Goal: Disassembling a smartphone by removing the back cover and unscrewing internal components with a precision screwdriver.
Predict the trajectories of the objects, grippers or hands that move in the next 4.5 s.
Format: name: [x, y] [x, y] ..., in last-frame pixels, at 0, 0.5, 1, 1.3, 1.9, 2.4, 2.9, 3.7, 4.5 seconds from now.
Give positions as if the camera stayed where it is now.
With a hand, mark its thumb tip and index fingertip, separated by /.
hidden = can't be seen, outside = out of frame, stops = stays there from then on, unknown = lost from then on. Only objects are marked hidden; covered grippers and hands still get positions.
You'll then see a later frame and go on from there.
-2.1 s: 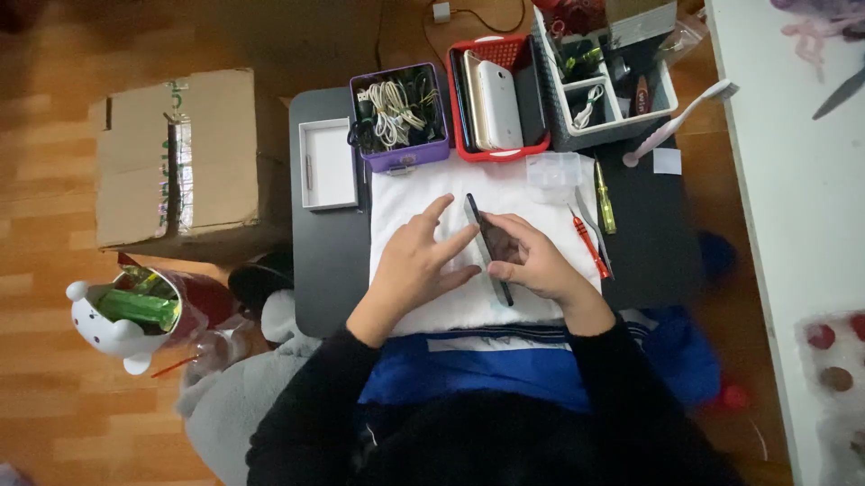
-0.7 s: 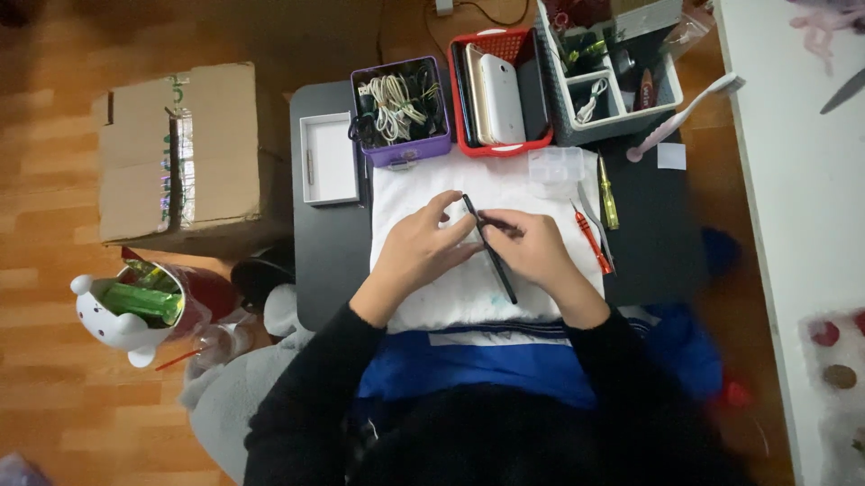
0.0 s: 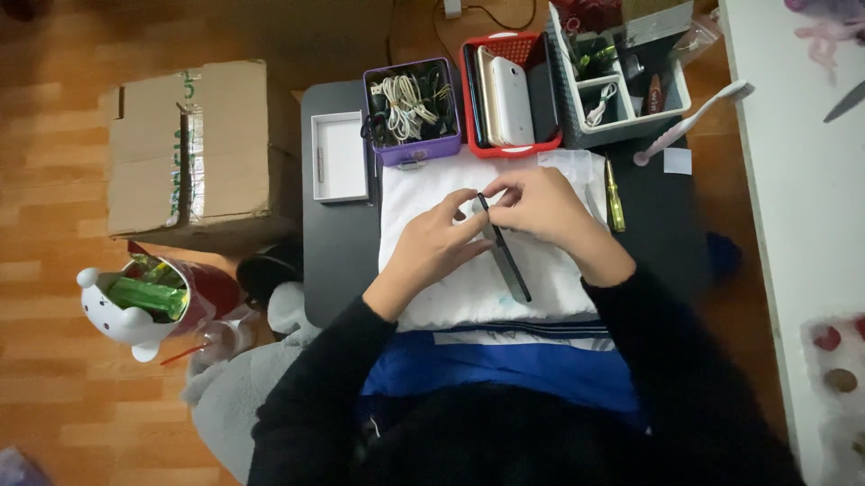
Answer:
smartphone body with orange flex cables: [504, 250] [506, 248] [495, 236] [504, 255] [524, 246] [507, 241] [493, 244] [478, 242] [493, 244]
dark phone back cover: hidden hidden hidden [506, 254] [521, 247] [503, 241] [487, 243] [475, 244] [434, 248]
left hand: [486, 240]/[491, 215] [489, 252]/[474, 210] [495, 244]/[433, 201] [487, 233]/[472, 200] [536, 297]/[516, 243] [522, 278]/[507, 236] [496, 255]/[490, 233] [477, 242]/[472, 215] [417, 239]/[410, 202]
right hand: [492, 212]/[486, 196] [493, 216]/[476, 202] [500, 203]/[477, 182] [518, 201]/[501, 184] [564, 264]/[569, 234] [520, 254]/[539, 205] [492, 256]/[506, 214] [480, 258]/[488, 219] [505, 251]/[523, 213]

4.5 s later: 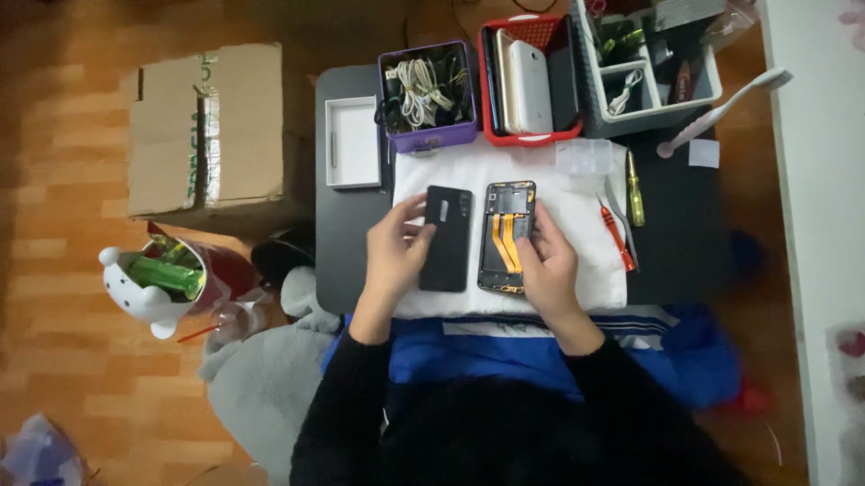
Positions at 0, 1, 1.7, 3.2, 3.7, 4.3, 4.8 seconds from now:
smartphone body with orange flex cables: [507, 238] [503, 236] [506, 236] [506, 235] [514, 249] [517, 257] [517, 257]
dark phone back cover: [446, 239] [352, 151] stops
red precision screwdriver: [616, 236] [616, 236] [616, 236] [620, 382] [693, 343] [742, 366] [703, 383]
clear plastic compartment box: [584, 157] [584, 157] [584, 157] [584, 157] [584, 157] [589, 163] [533, 173]
left hand: [429, 230]/[423, 193] [455, 245]/[449, 219] [507, 293]/[505, 251] [515, 290]/[479, 248] [517, 301]/[485, 268] [566, 201]/[582, 169] [519, 200]/[524, 188]
right hand: [518, 245]/[538, 206] [516, 244]/[527, 206] [644, 233]/[660, 216] [564, 252]/[596, 252] [627, 232]/[625, 237] [664, 239]/[633, 251] [662, 238]/[633, 254]

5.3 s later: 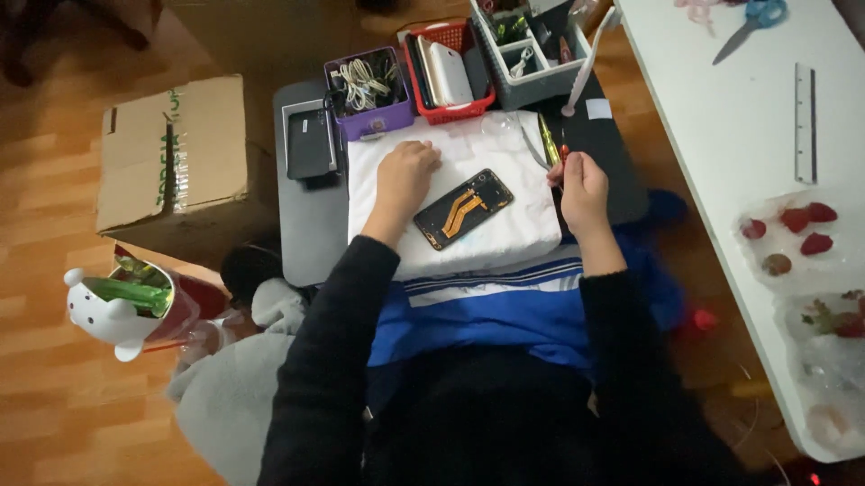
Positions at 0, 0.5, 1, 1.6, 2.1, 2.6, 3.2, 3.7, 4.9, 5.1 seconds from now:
red precision screwdriver: [565, 153] [596, 150] [593, 160] [523, 156] [524, 141] [516, 141] [511, 144] [509, 144] [485, 145] [485, 142]
left hand: [435, 158]/[436, 161] [429, 156]/[430, 156] [425, 151]/[427, 142] [449, 165]/[440, 144] [452, 155]/[441, 134] stops
right hand: [577, 150]/[555, 176] [610, 149]/[586, 169] [607, 158]/[609, 110] [496, 153]/[492, 147] [511, 135]/[517, 141] [500, 136]/[510, 139] [490, 141]/[498, 144] [488, 146]/[493, 141] [488, 130]/[486, 113] [470, 137]/[477, 118]

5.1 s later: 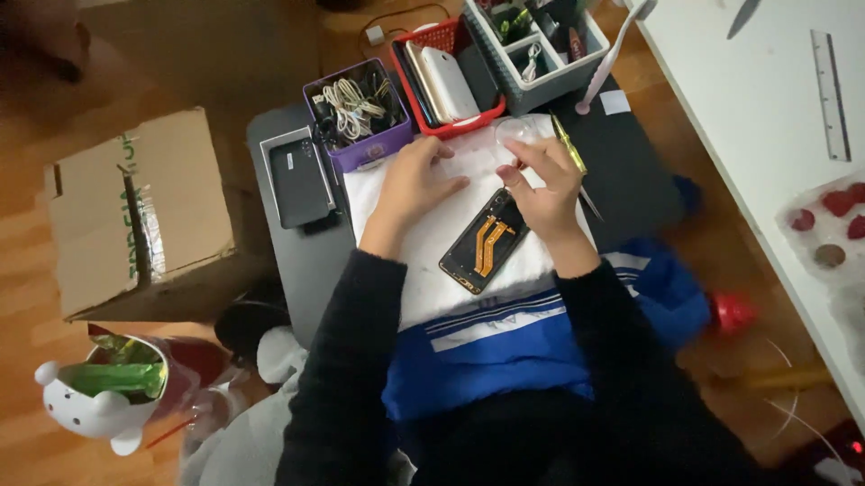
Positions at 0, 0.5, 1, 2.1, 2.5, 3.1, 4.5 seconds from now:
red precision screwdriver: [518, 167] [506, 169] [521, 148] [517, 151] [516, 152] [515, 162] [518, 163]
left hand: [465, 183]/[450, 155] [472, 199]/[451, 154] [472, 188]/[452, 151] stops
right hand: [499, 164]/[505, 141] [492, 152]/[490, 135] [531, 137]/[520, 119] [525, 142]/[516, 122] [526, 142]/[515, 124] [516, 149]/[520, 129] [519, 148]/[527, 129]

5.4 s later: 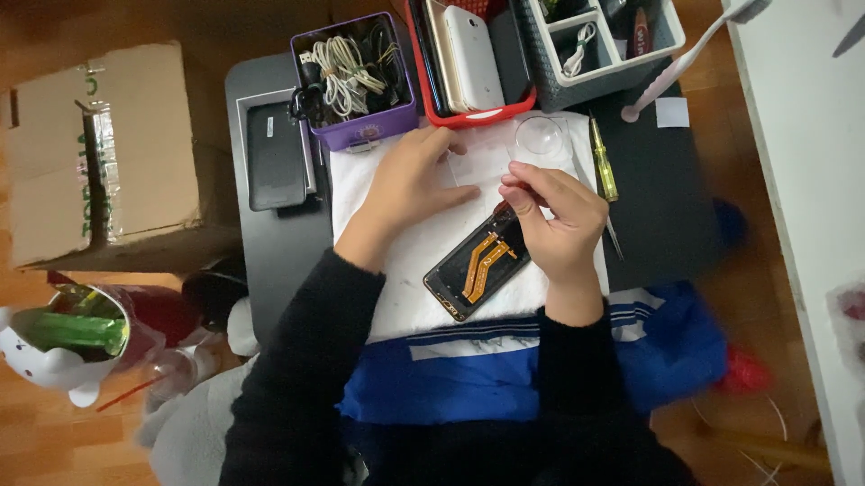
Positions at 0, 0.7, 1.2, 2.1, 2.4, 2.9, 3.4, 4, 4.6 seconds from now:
red precision screwdriver: [508, 203] [572, 191] [576, 193] [565, 197] [561, 197] [559, 196] [557, 199] [558, 200] [552, 206]
left hand: [473, 192]/[462, 153] [473, 169]/[478, 161] [515, 199]/[509, 196] [513, 206]/[503, 197] [512, 209]/[496, 200] [514, 203]/[498, 195] [498, 184]/[482, 176] [472, 169]/[453, 169] [468, 165]/[459, 166]
right hand: [502, 183]/[509, 166] [607, 162]/[617, 147] [615, 162]/[624, 147] [603, 161]/[612, 142] [596, 161]/[604, 143] [596, 158]/[598, 144] [591, 158]/[589, 145] [590, 159]/[589, 144] [574, 163]/[577, 148]

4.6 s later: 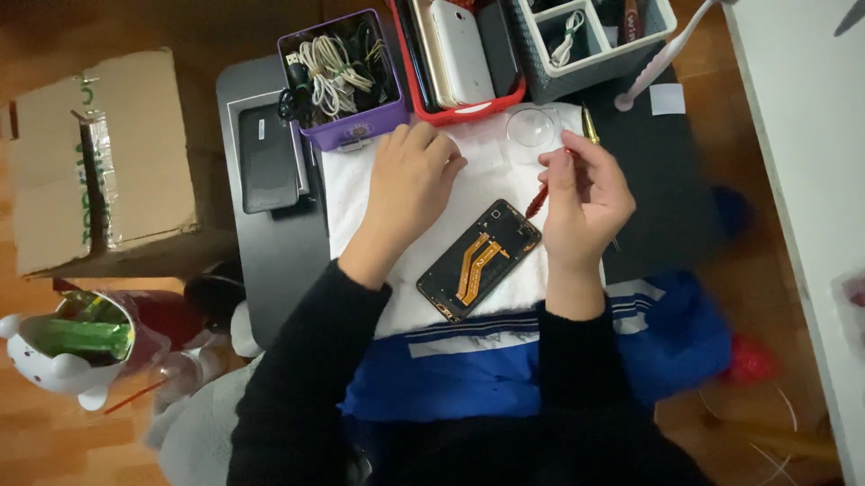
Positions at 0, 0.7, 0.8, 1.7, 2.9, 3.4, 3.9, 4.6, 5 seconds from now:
red precision screwdriver: [541, 197] [497, 204] [496, 205] [496, 206] [476, 205] [476, 205] [484, 202] [480, 200] [479, 192]
left hand: [458, 159]/[449, 160] [458, 158]/[456, 144] stops
right hand: [562, 152]/[564, 138] [496, 180]/[508, 167] [497, 180]/[509, 167] [494, 183]/[507, 170] [454, 205]/[456, 194] [472, 187]/[458, 180] [463, 199]/[463, 180] [466, 197]/[466, 174] [481, 188]/[469, 169]

